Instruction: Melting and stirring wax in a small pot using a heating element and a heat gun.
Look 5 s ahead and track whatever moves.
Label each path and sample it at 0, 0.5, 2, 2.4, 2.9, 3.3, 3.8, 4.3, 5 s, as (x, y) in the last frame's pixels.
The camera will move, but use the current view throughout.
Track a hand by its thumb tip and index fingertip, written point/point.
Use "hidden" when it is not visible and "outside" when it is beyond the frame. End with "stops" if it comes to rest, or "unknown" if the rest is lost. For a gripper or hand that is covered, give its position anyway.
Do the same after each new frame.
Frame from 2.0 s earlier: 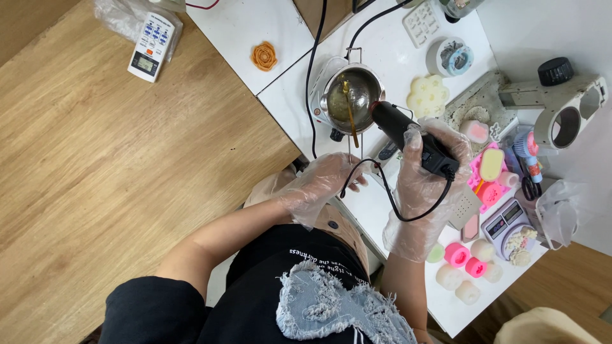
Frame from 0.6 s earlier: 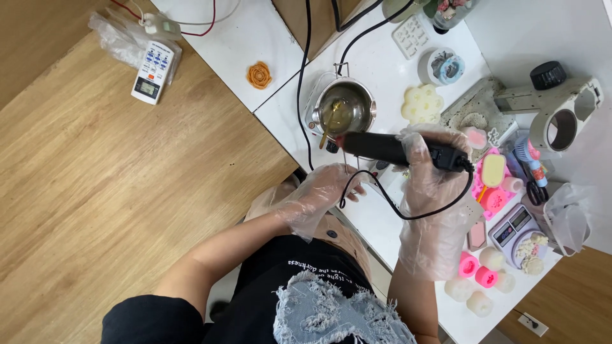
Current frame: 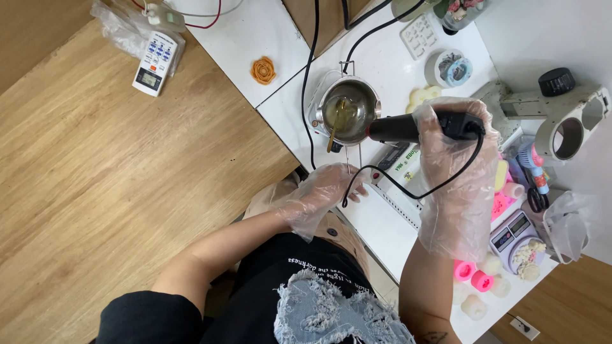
black heat gun with red nozzle: (423, 127) (418, 121) (391, 119) (410, 126) (412, 122) (417, 126) stops
left hand: (366, 176)/(360, 179) (361, 179)/(359, 181) (348, 179)/(347, 180) (365, 184)/(359, 185) (347, 169)/(344, 172) (344, 166)/(337, 168) (358, 179)/(354, 183) (353, 188)/(354, 188) (344, 190)/(343, 191)
right hand: (424, 112)/(436, 110) (419, 105)/(432, 105) (384, 102)/(417, 72) (398, 106)/(411, 93) (414, 99)/(424, 91) (422, 101)/(433, 99) (422, 100)/(432, 95) (429, 103)/(433, 105) (420, 107)/(428, 103)

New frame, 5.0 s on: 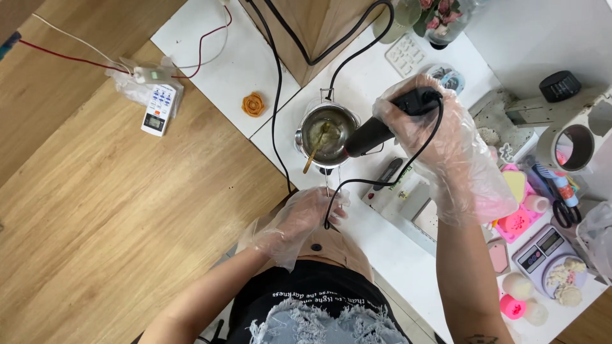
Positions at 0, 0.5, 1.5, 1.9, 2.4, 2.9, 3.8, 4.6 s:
black heat gun with red nozzle: (384, 124) (385, 123) (387, 122) (386, 131) (389, 158) (386, 159) (380, 161) (377, 159)
right hand: (381, 110)/(394, 104) (381, 107)/(394, 101) (377, 108)/(396, 103) (374, 119)/(394, 114) (389, 147)/(407, 142) (393, 145)/(405, 144) (386, 145)/(400, 147) (386, 148)/(397, 146)

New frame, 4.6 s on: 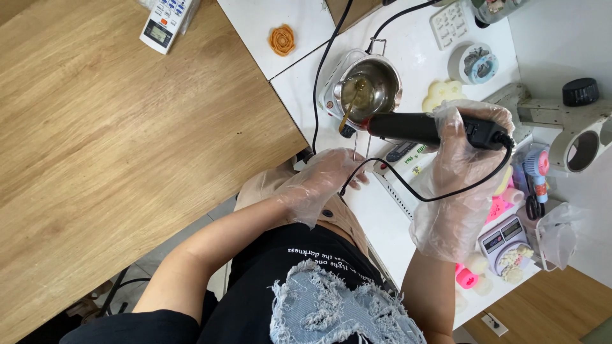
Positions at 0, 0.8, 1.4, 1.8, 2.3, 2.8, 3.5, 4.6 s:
black heat gun with red nozzle: (432, 129) (422, 129) (437, 134) (439, 139) (451, 139) (427, 128) (415, 130) (229, 95)
left hand: (365, 165)/(362, 165) (363, 165)/(357, 165) (355, 162)/(353, 160) (349, 154)/(349, 155) (354, 158)/(346, 154) (345, 154)/(337, 152) (342, 159)/(325, 146) (222, 65)/(204, 83)
right hand: (450, 118)/(457, 120) (434, 114)/(443, 114) (465, 121)/(464, 127) (487, 138)/(468, 139) (500, 143)/(489, 144) (502, 147)/(466, 133) (499, 151)/(466, 136) (232, 123)/(244, 91)

